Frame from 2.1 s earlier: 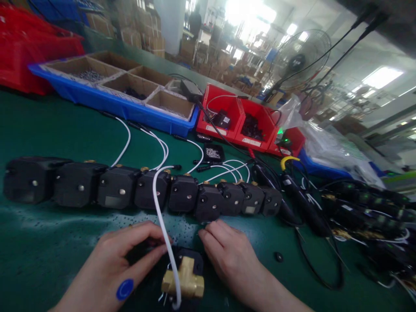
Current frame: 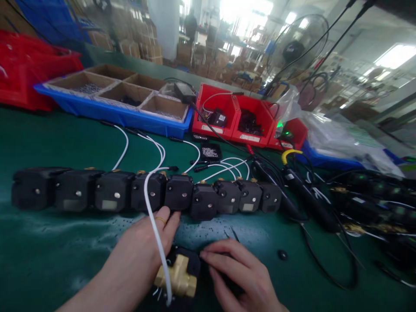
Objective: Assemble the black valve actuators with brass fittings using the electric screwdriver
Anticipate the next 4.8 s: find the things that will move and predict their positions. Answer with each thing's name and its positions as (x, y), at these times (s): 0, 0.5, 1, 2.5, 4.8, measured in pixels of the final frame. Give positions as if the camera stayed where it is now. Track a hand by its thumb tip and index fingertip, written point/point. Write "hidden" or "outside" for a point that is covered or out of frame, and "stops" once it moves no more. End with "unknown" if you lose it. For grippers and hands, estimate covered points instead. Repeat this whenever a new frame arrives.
black valve actuator with brass fitting and white cable: (179, 277) (179, 277) (179, 277) (182, 278) (187, 258)
black electric screwdriver with yellow-taped cord: (312, 198) (312, 198) (312, 198) (312, 198) outside
left hand: (153, 232)/(176, 216) (163, 223)/(178, 211) (145, 231)/(150, 239) (150, 298)/(159, 307) (183, 268)/(187, 242)
right hand: (219, 266)/(200, 263) (248, 241)/(238, 238) unknown

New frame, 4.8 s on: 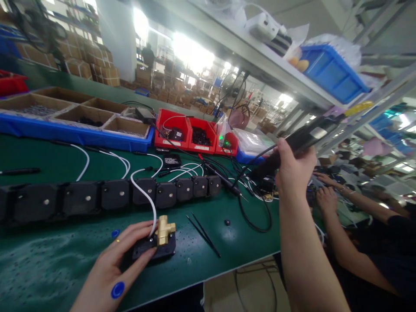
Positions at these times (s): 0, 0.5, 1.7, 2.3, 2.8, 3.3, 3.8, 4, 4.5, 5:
black valve actuator with brass fitting and white cable: (157, 243) (157, 242) (166, 236) (166, 237) (167, 237) (165, 239) (166, 236) (166, 237) (165, 238) (163, 244)
black electric screwdriver with yellow-taped cord: (296, 146) (326, 195) (261, 193) (256, 193) (245, 190) (239, 189) (229, 195) (237, 196) (243, 197) (263, 189)
left hand: (153, 245)/(156, 230) (154, 245)/(157, 228) (178, 233)/(176, 215) (178, 233)/(175, 215) (179, 232)/(177, 214) (178, 233)/(176, 216) (178, 233)/(176, 215) (178, 233)/(176, 215) (177, 232)/(178, 212) (176, 237)/(177, 229)
right hand: (279, 138)/(290, 142) (377, 162)/(319, 163) unknown

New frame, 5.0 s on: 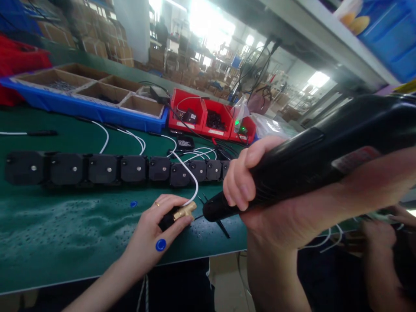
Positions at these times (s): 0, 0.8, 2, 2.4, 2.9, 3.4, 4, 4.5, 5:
black valve actuator with brass fitting and white cable: (176, 218) (177, 217) (164, 228) (157, 218) (164, 213) stops
black electric screwdriver with yellow-taped cord: (312, 159) hidden hidden (284, 150) hidden (273, 141) hidden hidden hidden
left hand: (189, 213)/(190, 206) (191, 215)/(192, 208) (174, 225)/(181, 223) (166, 216)/(175, 202) (165, 217)/(172, 206) (166, 219)/(173, 206) (165, 218)/(174, 207) (168, 217)/(174, 208) (169, 215)/(175, 196)

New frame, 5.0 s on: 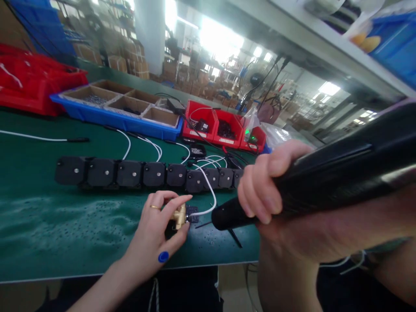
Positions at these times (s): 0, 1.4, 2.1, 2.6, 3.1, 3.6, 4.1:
black valve actuator with brass fitting and white cable: (181, 218) (188, 228) (189, 230) (189, 228) (188, 222) (185, 220) (177, 218)
black electric screwdriver with yellow-taped cord: (332, 178) (326, 176) (350, 185) (367, 191) (345, 186) (252, 200) (248, 206)
left hand: (183, 219)/(190, 201) (195, 209)/(195, 216) (196, 209)/(196, 220) (191, 206)/(197, 212) (197, 219)/(191, 205) (184, 232)/(189, 195) (176, 204)/(169, 195)

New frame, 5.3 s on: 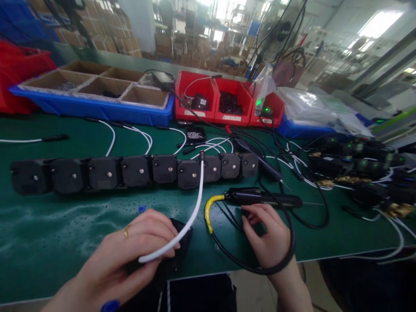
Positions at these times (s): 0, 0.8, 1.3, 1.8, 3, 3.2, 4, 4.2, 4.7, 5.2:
black valve actuator with brass fitting and white cable: (166, 247) (169, 247) (174, 247) (181, 246) (168, 235) (165, 233) stops
small round black knob: (245, 212) (253, 220) (234, 237) (207, 261) (200, 236) (193, 235) (182, 236) stops
left hand: (154, 250)/(176, 260) (159, 269)/(164, 211) (171, 284)/(160, 204) (183, 265)/(177, 212) (177, 247)/(171, 207) (176, 251)/(169, 209) (170, 245)/(168, 207) stops
right hand: (248, 215)/(242, 210) (254, 222)/(252, 217) unknown

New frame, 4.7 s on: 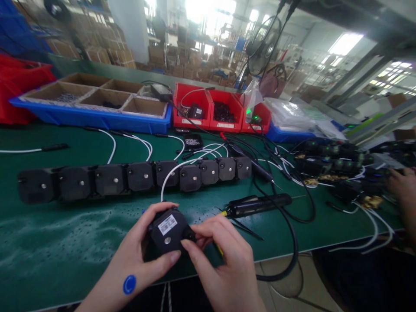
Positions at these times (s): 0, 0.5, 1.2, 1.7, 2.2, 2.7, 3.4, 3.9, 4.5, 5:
black valve actuator with brass fitting and white cable: (169, 232) (169, 233) (167, 233) (164, 232) (167, 231) (169, 233) (167, 231) (162, 231) (171, 228) (180, 228)
left hand: (177, 246)/(171, 211) (177, 245)/(171, 210) (176, 239)/(170, 210) (178, 226)/(171, 211) (182, 234)/(174, 215) (180, 233)/(175, 215) (182, 230)/(175, 212) (179, 228)/(170, 212) (168, 216)/(175, 202) (185, 217)/(189, 220)
right hand: (190, 236)/(189, 240) (189, 232)/(190, 244) (181, 232)/(189, 247) (177, 238)/(190, 249) (189, 243)/(177, 231) (185, 244)/(187, 243) (194, 240)/(185, 233) (205, 237)/(198, 235) (250, 216)/(240, 218) (239, 220)/(235, 225)

